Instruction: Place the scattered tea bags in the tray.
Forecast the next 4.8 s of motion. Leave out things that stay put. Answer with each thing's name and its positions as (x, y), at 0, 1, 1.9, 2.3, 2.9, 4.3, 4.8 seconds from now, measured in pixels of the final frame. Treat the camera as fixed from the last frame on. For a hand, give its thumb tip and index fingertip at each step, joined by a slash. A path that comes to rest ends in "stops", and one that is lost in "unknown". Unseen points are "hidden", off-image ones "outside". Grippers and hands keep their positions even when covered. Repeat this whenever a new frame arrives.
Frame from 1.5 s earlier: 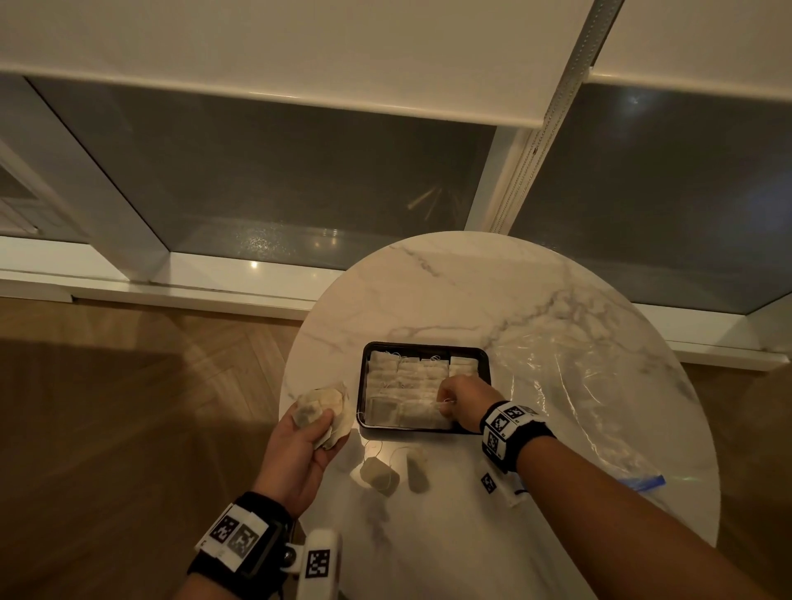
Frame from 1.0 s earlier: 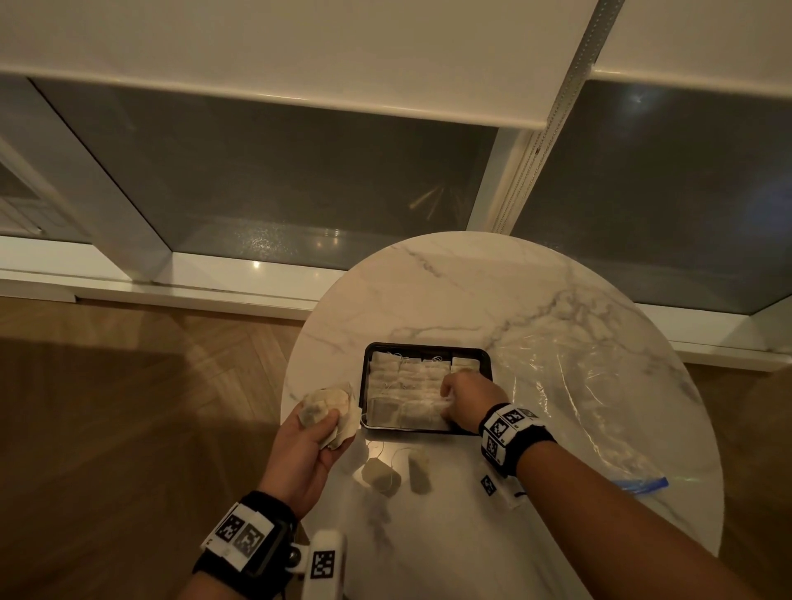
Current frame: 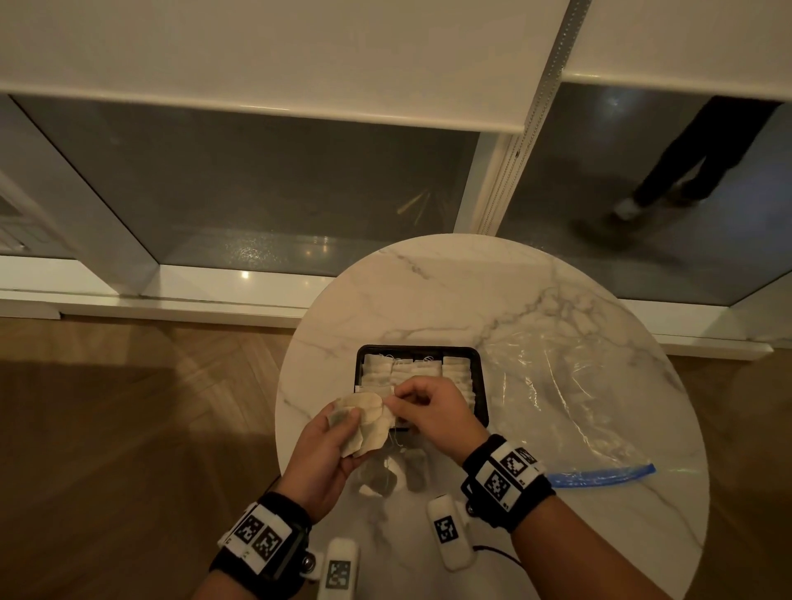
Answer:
bunch of white tea bags: (363, 421) (346, 416) (340, 419) (333, 423) (338, 424) (351, 426) (315, 433)
white tea bag: hidden (431, 374) (456, 394) (450, 405) hidden hidden hidden
white tea bag: hidden hidden hidden hidden hidden (397, 432) (427, 416)
left hand: (358, 412)/(369, 398) (344, 409)/(351, 395) (338, 411)/(344, 397) (331, 416)/(338, 402) (336, 417)/(340, 403) (345, 422)/(358, 412) (314, 434)/(321, 426)
right hand: (386, 401)/(387, 401) (440, 364)/(422, 358) (458, 383)/(449, 385) (461, 403)/(453, 408) (465, 402)/(447, 391) (406, 432)/(405, 434) (432, 412)/(428, 413)

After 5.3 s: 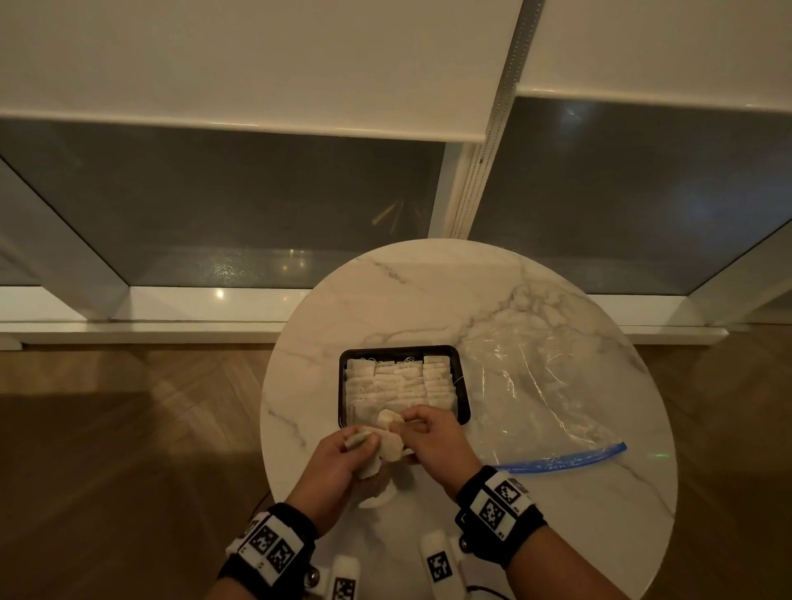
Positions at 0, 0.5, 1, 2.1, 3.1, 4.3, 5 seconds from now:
bunch of white tea bags: (372, 448) (369, 443) (311, 433) (335, 451) (333, 450) (297, 470) (298, 478)
white tea bag: (402, 468) (402, 468) (402, 468) hidden (408, 470) (358, 407) (361, 411)
white tea bag: (390, 422) (398, 416) (411, 410) hidden hidden hidden hidden
left hand: (374, 440)/(384, 441) (368, 437)/(380, 437) (309, 426)/(312, 416) (336, 444)/(340, 438) (333, 445)/(337, 434) (297, 464)/(298, 452) (296, 472)/(298, 460)
right hand: (390, 423)/(389, 425) (402, 416)/(400, 421) (411, 401)/(414, 399) (388, 443)/(394, 453) (411, 460)/(411, 460) (359, 403)/(355, 396) (370, 412)/(357, 401)

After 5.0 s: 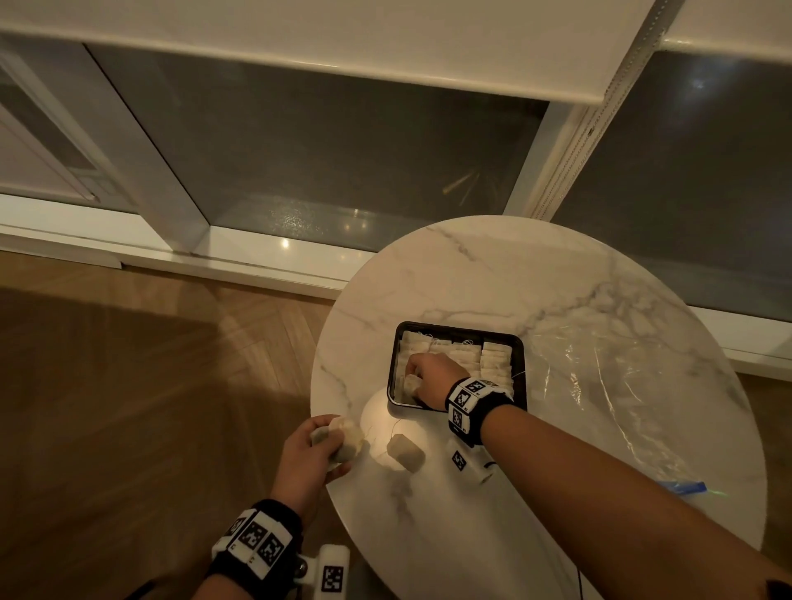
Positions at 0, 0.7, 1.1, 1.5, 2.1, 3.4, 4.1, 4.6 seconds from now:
bunch of white tea bags: (342, 439) (382, 413) (388, 414) (342, 425) (335, 435) (368, 413) (355, 418) (356, 419)
white tea bag: (406, 453) (406, 453) (406, 453) (407, 454) (398, 449) (455, 384) (437, 391) (437, 391)
left hand: (341, 433)/(345, 422) (379, 406)/(391, 395) (393, 411)/(398, 394) (347, 421)/(349, 406) (340, 432)/(340, 416) (372, 408)/(371, 392) (359, 414)/(357, 399) (359, 416)/(358, 401)
right hand: (420, 389)/(408, 375) (403, 415)/(403, 410) (413, 420)/(408, 416) (398, 452)/(420, 438) (404, 440)/(406, 444) (448, 376)/(452, 374) (443, 402)/(433, 385) (448, 395)/(439, 383)

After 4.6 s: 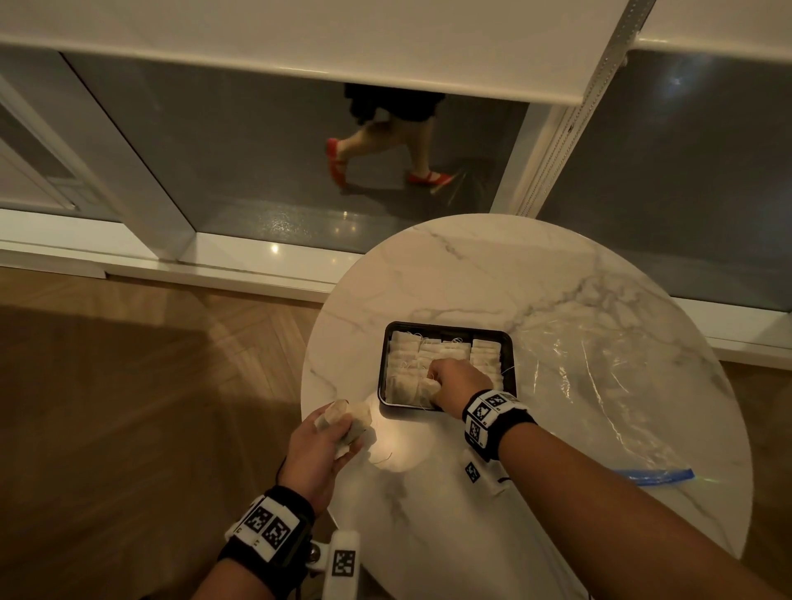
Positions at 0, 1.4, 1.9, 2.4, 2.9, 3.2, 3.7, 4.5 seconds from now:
bunch of white tea bags: (346, 421) (362, 413) (386, 396) (389, 396) (357, 405) (351, 406) (349, 405) (360, 404)
white tea bag: hidden hidden (410, 382) (418, 378) (474, 367) (462, 384) (466, 379) (470, 389)
left hand: (349, 418)/(349, 402) (359, 406)/(366, 393) (386, 388)/(396, 378) (392, 390)/(402, 380) (358, 394)/(368, 386) (355, 395)/(363, 387) (352, 392)/(361, 385) (364, 393)/(373, 386)
right hand: (439, 394)/(429, 382) (406, 381)/(401, 386) (428, 381)/(428, 384) (430, 379)/(431, 381) (482, 363)/(481, 359) (466, 379)/(462, 370) (476, 375)/(461, 363) (473, 389)/(471, 376)

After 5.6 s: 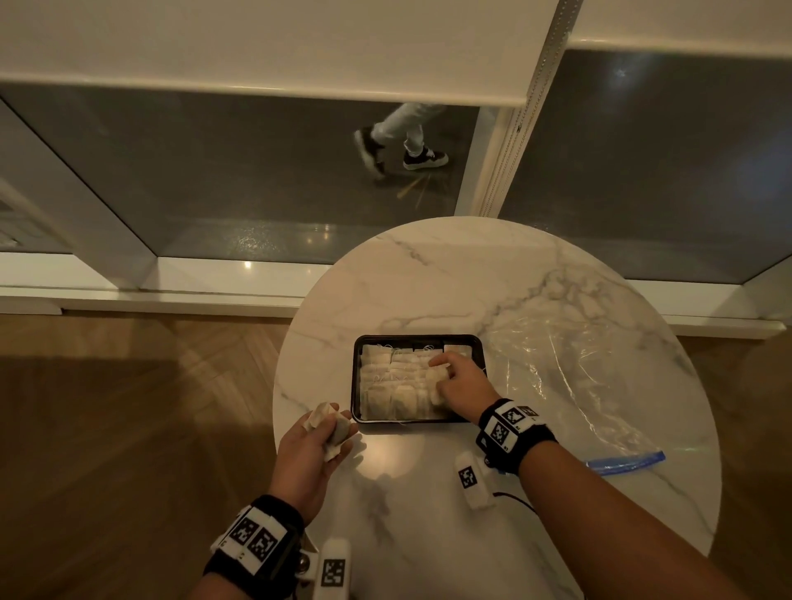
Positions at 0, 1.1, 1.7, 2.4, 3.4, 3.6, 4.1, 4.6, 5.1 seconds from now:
bunch of white tea bags: (329, 426) (333, 426) (352, 417) (369, 410) (356, 416) (357, 418) (360, 425) (358, 423) (360, 411)
white tea bag: hidden hidden hidden hidden (452, 365) (460, 362) (453, 391) stops
left hand: (331, 415)/(340, 407) (334, 415)/(343, 406) (356, 406)/(367, 397) (386, 407)/(371, 382) (366, 406)/(375, 401) (367, 407)/(376, 404) (367, 418)/(374, 418) (365, 417)/(372, 418) (368, 408)/(378, 409)
right hand: (444, 385)/(428, 365) (442, 407)/(424, 388) (399, 392)/(397, 390) (378, 399)/(375, 395) (455, 354)/(455, 358) (466, 353)/(464, 357) (460, 383)/(451, 378) (463, 396)/(448, 390) (460, 385)/(447, 373)

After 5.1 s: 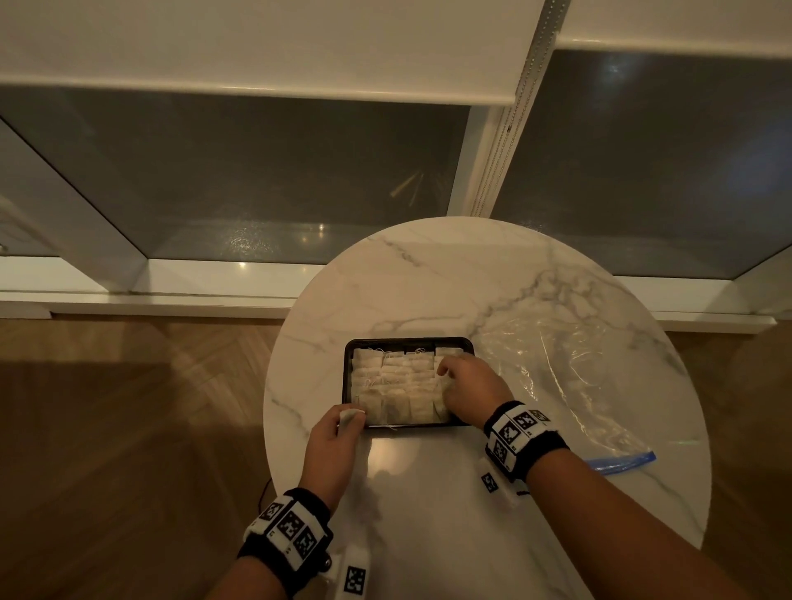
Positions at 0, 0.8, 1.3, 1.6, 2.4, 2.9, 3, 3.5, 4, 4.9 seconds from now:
white tea bag: (443, 396) (453, 398) (453, 400) (450, 401) (454, 399) (462, 391) (461, 391) (463, 391) (488, 388) (492, 397)
left hand: (359, 415)/(368, 415) (365, 399)/(367, 385) (353, 389)/(358, 383) (358, 395)/(354, 385) (378, 387)/(388, 383) (404, 387)/(408, 376) (416, 388)/(417, 380) (401, 386)/(411, 386) (411, 391)/(416, 379) (424, 399)/(428, 395)
right hand: (452, 389)/(439, 377) (457, 402)/(461, 405) (455, 403)/(459, 405) (454, 405)/(457, 407) (456, 404)/(458, 405) (464, 401)/(466, 400) (465, 402)/(466, 401) (470, 401)/(468, 397) (497, 391)/(494, 383) (502, 392)/(492, 387)

